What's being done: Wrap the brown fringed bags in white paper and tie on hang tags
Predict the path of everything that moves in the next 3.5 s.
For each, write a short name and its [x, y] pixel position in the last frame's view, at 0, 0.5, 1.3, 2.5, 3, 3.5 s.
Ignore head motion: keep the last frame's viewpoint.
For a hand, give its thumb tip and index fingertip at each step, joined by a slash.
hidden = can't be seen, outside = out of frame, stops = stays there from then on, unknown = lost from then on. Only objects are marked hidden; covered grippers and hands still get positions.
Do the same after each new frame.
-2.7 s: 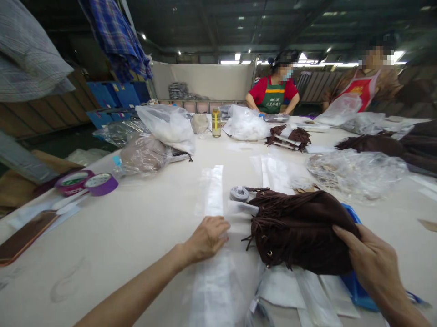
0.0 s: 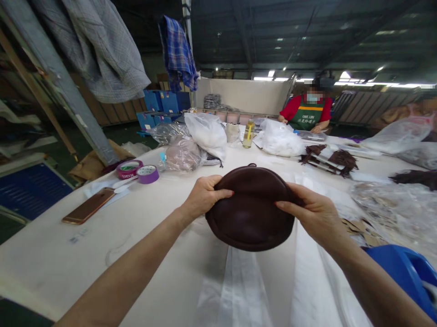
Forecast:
brown fringed bag: [251, 207] [253, 170] [224, 228] [231, 222] stops
left hand: [234, 193]/[232, 188] [230, 157]/[227, 156] [213, 226]/[221, 204] [215, 225]/[220, 216] [220, 215]/[230, 214] [218, 200]/[215, 201]
right hand: [277, 203]/[273, 186] [282, 171]/[286, 150] [236, 230]/[240, 211] [257, 206]/[257, 213] [246, 199]/[248, 207] unknown

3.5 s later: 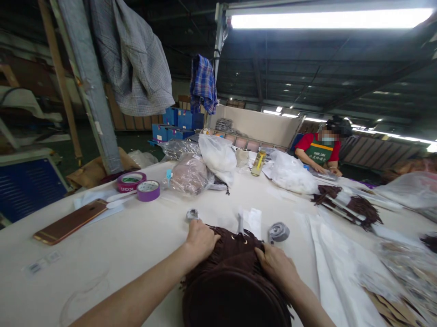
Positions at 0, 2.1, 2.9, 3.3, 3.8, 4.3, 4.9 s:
brown fringed bag: [234, 280] [240, 298] [235, 293] [238, 294] [236, 290] [234, 289] [233, 295]
left hand: [223, 241]/[218, 242] [203, 301]/[195, 283] [194, 290]/[183, 283] [196, 281]/[185, 278] [199, 278]/[190, 270] [200, 277]/[180, 276] [192, 285]/[186, 280]

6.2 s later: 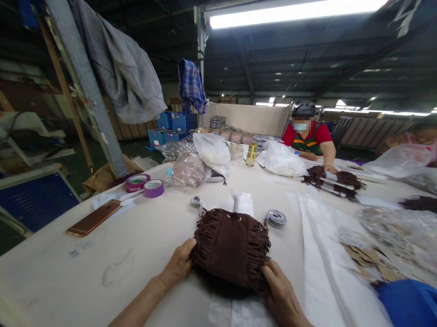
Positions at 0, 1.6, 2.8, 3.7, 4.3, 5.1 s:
right hand: [266, 278]/[259, 280] [227, 261]/[225, 241] [250, 307]/[237, 303] [280, 291]/[274, 290] [264, 238]/[258, 228] outside/[229, 315]

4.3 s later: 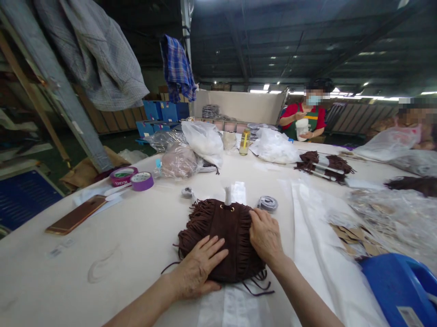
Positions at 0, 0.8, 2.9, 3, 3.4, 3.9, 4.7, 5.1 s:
brown fringed bag: [224, 241] [224, 239] [218, 229] [220, 230] [223, 223] [222, 220] [219, 215] [217, 216]
coiled strap wrapped in white paper: [268, 203] [268, 203] [268, 203] [268, 203] [268, 203] [268, 203] [221, 205] hidden
left hand: [217, 291]/[229, 253] [211, 266]/[226, 254] [207, 203]/[210, 209] [217, 200]/[217, 206] [226, 212]/[220, 212] [227, 228]/[224, 222] [227, 223]/[223, 229] unknown
right hand: [256, 224]/[250, 214] [240, 315]/[220, 300] unknown

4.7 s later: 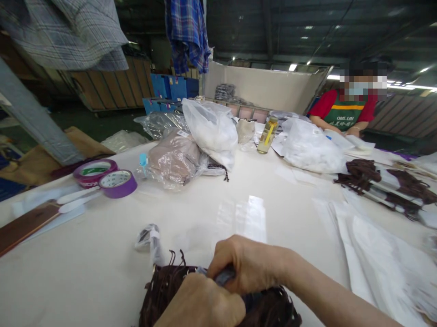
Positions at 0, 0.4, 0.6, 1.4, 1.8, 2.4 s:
brown fringed bag: [218, 302] [215, 297] [213, 294] [209, 287] [212, 302] outside
translucent white wrapping sheet: [236, 220] [236, 220] [236, 220] [240, 222] [238, 235] [240, 257]

